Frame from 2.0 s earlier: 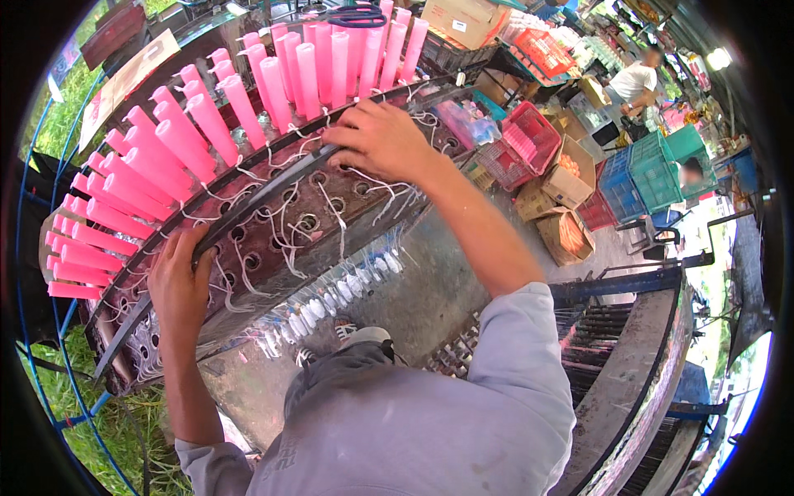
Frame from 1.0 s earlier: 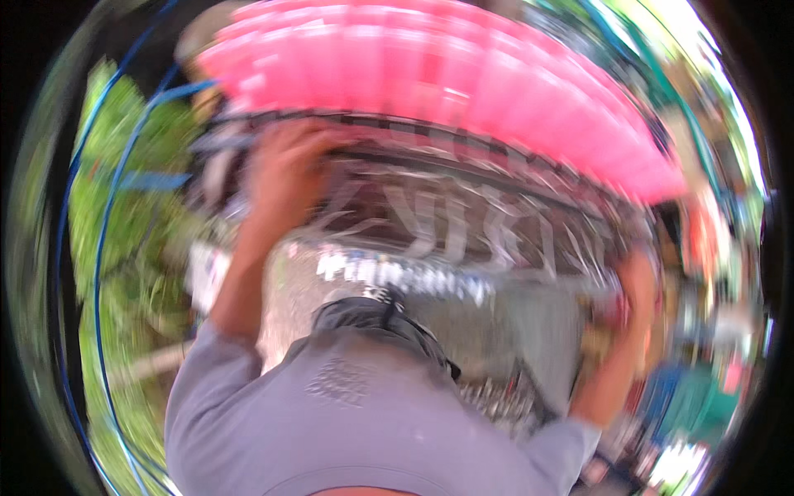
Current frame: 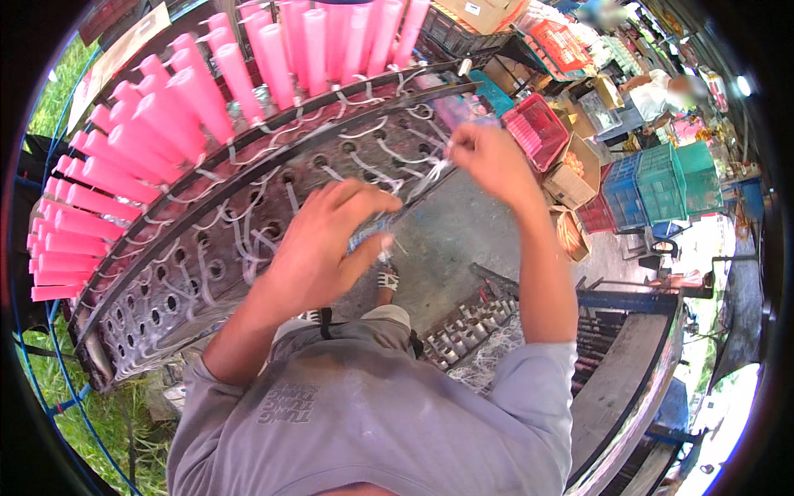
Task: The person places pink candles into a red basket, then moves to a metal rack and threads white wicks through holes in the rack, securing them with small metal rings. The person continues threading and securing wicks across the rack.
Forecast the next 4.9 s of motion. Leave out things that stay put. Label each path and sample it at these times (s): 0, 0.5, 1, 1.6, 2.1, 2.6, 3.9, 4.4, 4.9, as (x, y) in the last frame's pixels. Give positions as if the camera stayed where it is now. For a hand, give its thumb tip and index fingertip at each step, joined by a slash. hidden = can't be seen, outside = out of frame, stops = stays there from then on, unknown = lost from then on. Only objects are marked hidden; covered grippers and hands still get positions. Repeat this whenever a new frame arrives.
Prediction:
white wick strands: (432, 175) (479, 161) (449, 144) (454, 112) (435, 86) (426, 98) hidden hidden hidden
white wick strands: hidden hidden hidden hidden hidden (408, 145) (403, 123) (412, 115) (404, 113)
left hand: (384, 233)/(389, 206) (469, 168)/(454, 192) (439, 174)/(440, 170) (443, 126)/(445, 120) (417, 72)/(407, 65) (387, 154)/(399, 145) (402, 122)/(399, 118) (410, 116)/(410, 107) (402, 146)/(408, 131)
right hand: (454, 152)/(456, 151) (474, 180)/(477, 173) (461, 176)/(465, 164) (448, 111)/(439, 116) (453, 99)/(446, 92) (440, 141)/(438, 131) (412, 117)/(411, 115) (435, 116)/(432, 113) (444, 125)/(435, 123)

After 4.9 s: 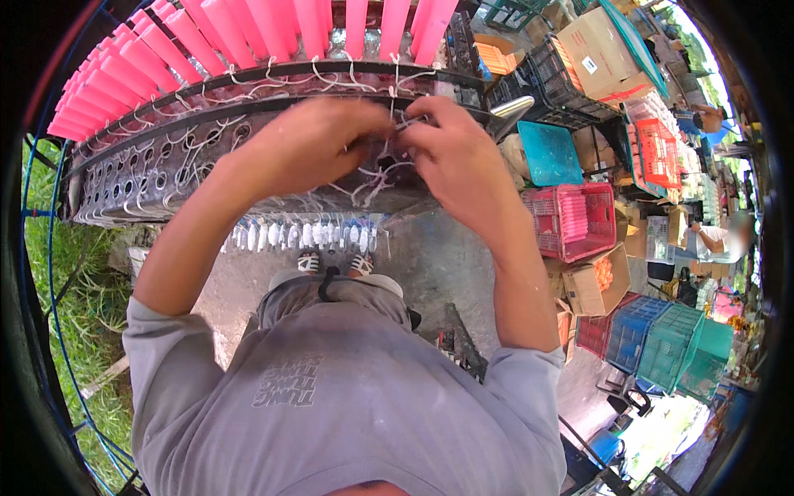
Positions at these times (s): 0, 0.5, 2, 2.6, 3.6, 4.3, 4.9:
white wick strands: hidden (352, 153) (298, 175) (334, 99) (332, 130) (332, 130) hidden
white wick strands: hidden hidden hidden hidden (237, 260) (218, 226) (305, 113)
left hand: (363, 149)/(380, 135) (333, 135)/(334, 125) (302, 181)/(290, 174) (317, 66)/(319, 54) (244, 284)/(257, 306) (224, 228)/(212, 230) (281, 119)/(281, 108)
right hand: (416, 145)/(409, 138) (374, 188)/(387, 184) (315, 180)/(320, 166) (347, 129)/(341, 123) (276, 321)/(287, 308) (236, 232)/(243, 220) (338, 121)/(336, 109)

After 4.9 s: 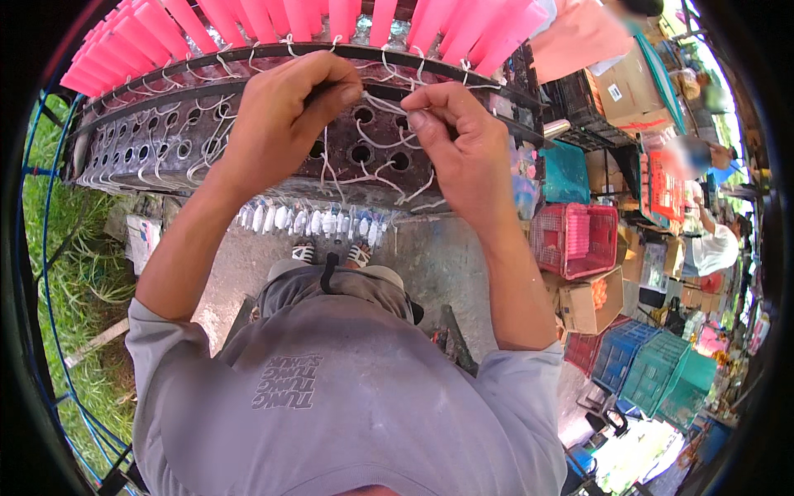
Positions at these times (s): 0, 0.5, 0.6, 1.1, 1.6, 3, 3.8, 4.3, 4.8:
white wick strands: (385, 105) (377, 116) (366, 121) (366, 121) (366, 121) hidden hidden hidden hidden
white wick strands: hidden hidden (338, 172) (376, 203) (373, 156) (344, 87) (406, 116) (406, 116) hidden
white wick strands: hidden hidden hidden hidden hidden hidden (273, 184) (344, 263) (267, 289)
left hand: (350, 104)/(353, 93) (327, 131)/(337, 118) (305, 149)/(321, 140) (282, 149)/(296, 147) (285, 140)/(300, 134) (324, 52)/(321, 44) (266, 129)/(277, 123) (275, 151)/(283, 134) (264, 316)/(258, 314)
right hand: (411, 120)/(410, 107) (412, 151)/(409, 129) (377, 175)/(382, 153) (349, 278)/(352, 261) (306, 209)/(315, 197) (335, 120)/(325, 109) (256, 255)/(269, 245) (373, 365)/(388, 355) (265, 333)/(263, 328)

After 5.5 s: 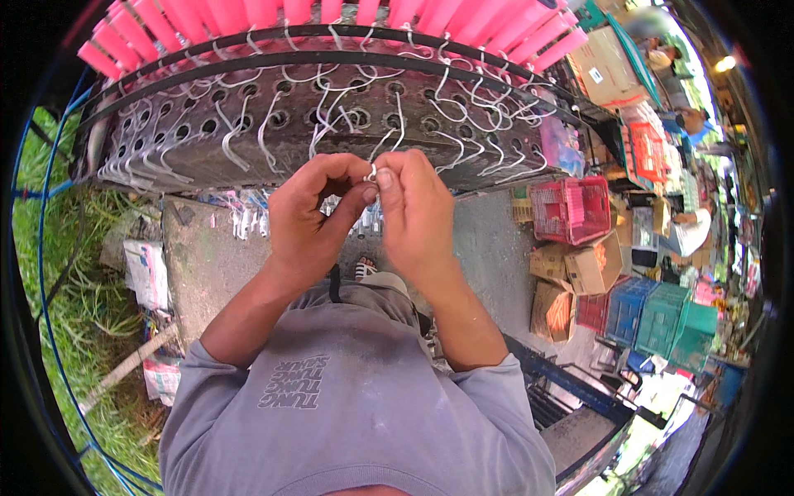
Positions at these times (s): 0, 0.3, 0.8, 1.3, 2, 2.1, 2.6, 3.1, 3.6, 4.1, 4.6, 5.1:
white wick strands: (372, 174) (415, 97) (428, 83) hidden hidden hidden hidden hidden hidden hidden hidden hidden
white wick strands: hidden hidden hidden (327, 115) (374, 204) (380, 214) (333, 229) (362, 231) (335, 226) (313, 231) (324, 193) (354, 55)
left hand: (369, 189)/(361, 169) (389, 77)/(388, 77) (351, 89)/(333, 84) (307, 139)/(310, 143) (307, 234)/(314, 221) (313, 231)/(319, 219) (337, 262)/(348, 277) (303, 252)/(305, 275) (314, 245)/(304, 262) (305, 246)/(301, 238) (318, 197)/(308, 187) (334, 36)/(340, 26)
right hand: (376, 172)/(377, 168) (432, 114)/(436, 106) (478, 120)/(464, 100) (404, 120)/(402, 112) (365, 280)/(362, 277) (372, 282)/(370, 277) (321, 314)/(327, 304) (348, 278)/(358, 269) (336, 281)/(342, 272) (303, 261)/(314, 253) (328, 197)/(335, 188) (379, 80)/(373, 73)

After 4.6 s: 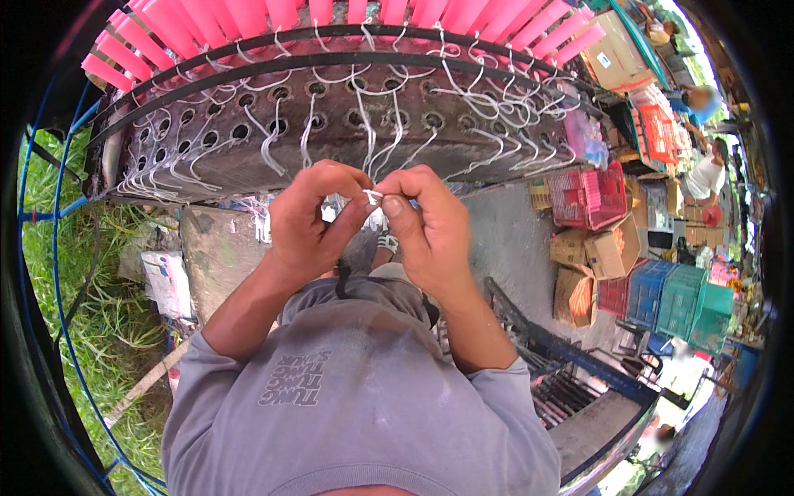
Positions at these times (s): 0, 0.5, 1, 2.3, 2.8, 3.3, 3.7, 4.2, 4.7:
white wick strands: (372, 196) (386, 55) (400, 73) hidden hidden hidden hidden hidden hidden
white wick strands: hidden hidden (351, 138) (338, 94) (376, 75) (351, 76) hidden hidden hidden
white wick strands: hidden hidden hidden hidden hidden hidden (300, 137) (313, 184) (328, 139)
left hand: (368, 201)/(360, 191) (364, 37)/(370, 27) (343, 123)/(358, 110) (323, 94)/(320, 91) (368, 89)/(368, 72) (323, 56)/(312, 48) (304, 97)/(294, 111) (313, 96)/(284, 114) (299, 92)/(291, 121)
right hand: (380, 200)/(384, 191) (415, 81)/(409, 74) (506, 106)/(495, 96) (346, 86)/(356, 91) (382, 78)/(382, 77) (383, 105)/(367, 96) (301, 129)/(328, 120) (343, 248)/(363, 232) (318, 176)/(324, 169)

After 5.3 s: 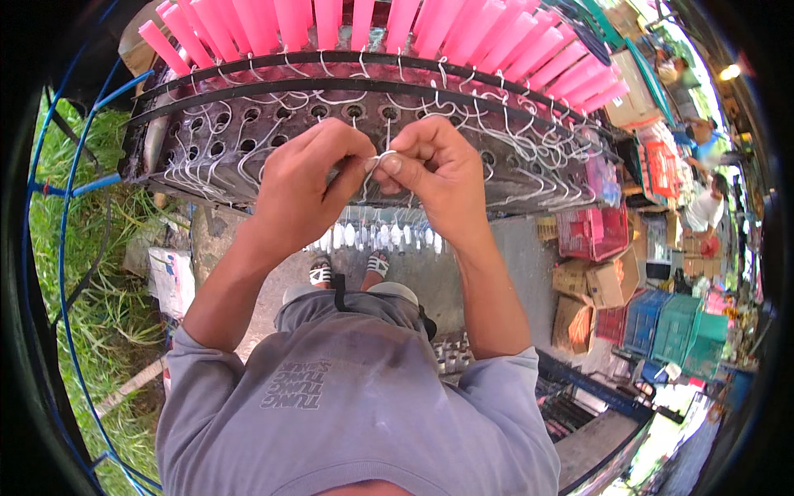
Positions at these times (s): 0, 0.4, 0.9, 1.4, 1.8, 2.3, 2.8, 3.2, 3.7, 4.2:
white wick strands: (377, 159) (418, 127) (395, 99) hidden hidden hidden hidden hidden hidden hidden
white wick strands: hidden hidden hidden (355, 135) (377, 177) (300, 199) (344, 175) (373, 141) (353, 90) hidden
left hand: (364, 161)/(359, 152) (401, 133)/(404, 123) (381, 86)/(389, 76) (338, 114)/(337, 110) (336, 193)/(344, 178) (290, 200)/(286, 189) (335, 181)/(331, 170) (365, 151)/(365, 134) (346, 76)/(346, 65) (330, 117)/(332, 115)
right hand: (383, 159)/(389, 152) (431, 129)/(426, 125) (430, 131)/(417, 127) (353, 177)/(366, 169) (373, 219)/(383, 209) (303, 221)/(314, 211) (349, 182)/(353, 168) (384, 138)/(377, 137) (378, 122)/(368, 113) (341, 146)/(356, 142)

